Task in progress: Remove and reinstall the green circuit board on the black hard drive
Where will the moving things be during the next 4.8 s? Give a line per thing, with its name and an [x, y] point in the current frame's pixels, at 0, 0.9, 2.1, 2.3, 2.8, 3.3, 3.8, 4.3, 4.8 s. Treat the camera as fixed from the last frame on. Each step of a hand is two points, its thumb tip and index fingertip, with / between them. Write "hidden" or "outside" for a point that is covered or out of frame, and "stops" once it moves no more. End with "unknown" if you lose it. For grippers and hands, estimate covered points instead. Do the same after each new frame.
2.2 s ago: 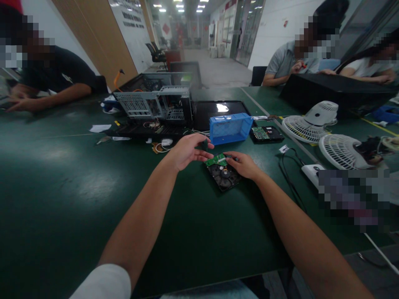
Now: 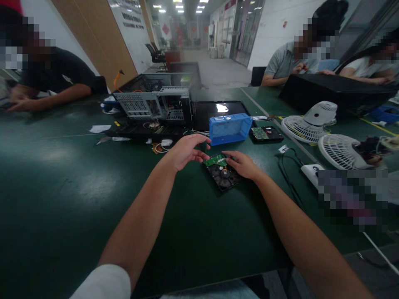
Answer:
right hand: [227, 159]/[222, 152] [230, 156]/[224, 154] [229, 156]/[225, 155] [232, 153]/[229, 154] [236, 148]/[240, 152] [249, 153]/[242, 140] [247, 155]/[241, 149] [246, 156]/[241, 154] [240, 145]/[238, 159]

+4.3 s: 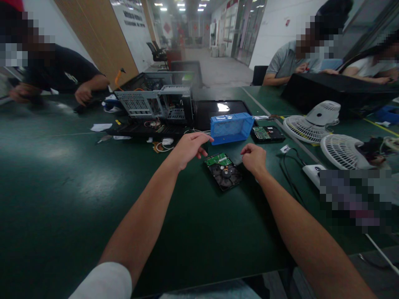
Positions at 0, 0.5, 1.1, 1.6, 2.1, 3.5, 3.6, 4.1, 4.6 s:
right hand: [247, 156]/[242, 154] [242, 144]/[239, 158] [245, 150]/[239, 154] [240, 146]/[237, 157] [237, 148]/[235, 156] [230, 152]/[228, 157] stops

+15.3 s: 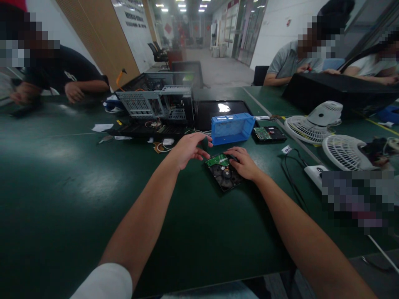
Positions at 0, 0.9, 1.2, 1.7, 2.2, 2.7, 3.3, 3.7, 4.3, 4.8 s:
black hard drive: [224, 173] [224, 173] [224, 173] [224, 173] [224, 173] [224, 173] [224, 173] [225, 173] [223, 165] [218, 160]
green circuit board: [217, 160] [217, 160] [217, 160] [217, 160] [217, 160] [217, 160] [217, 160] [219, 160] [216, 153] [213, 145]
green-handled screwdriver: [206, 145] [208, 148] [207, 147] [207, 148] [207, 150] [224, 151] [243, 146] [241, 154] [241, 154] [243, 150]
left hand: [207, 135]/[212, 140] [212, 139]/[213, 142] [212, 136]/[215, 139] [213, 139]/[214, 143] [216, 141]/[215, 142] [227, 144]/[227, 142] [205, 131]/[208, 140] [215, 166]/[205, 167] [217, 162]/[216, 155] [201, 154]/[204, 150]
right hand: [231, 160]/[223, 153] [231, 160]/[223, 153] [231, 160]/[224, 152] [231, 160]/[225, 149] [231, 153]/[226, 148] [222, 160]/[222, 143] [242, 151]/[242, 145] [231, 156]/[238, 165] [229, 156]/[226, 154] [229, 154]/[227, 147]

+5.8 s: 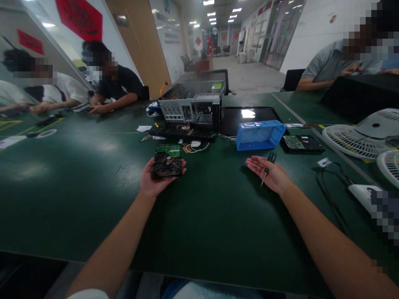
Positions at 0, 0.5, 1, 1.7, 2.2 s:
black hard drive: [168, 164] [123, 162] [154, 167] [216, 177] [240, 183]
green circuit board: [168, 150] [130, 156] [146, 155] stops
left hand: [156, 157]/[171, 153] [123, 156]/[130, 157] unknown

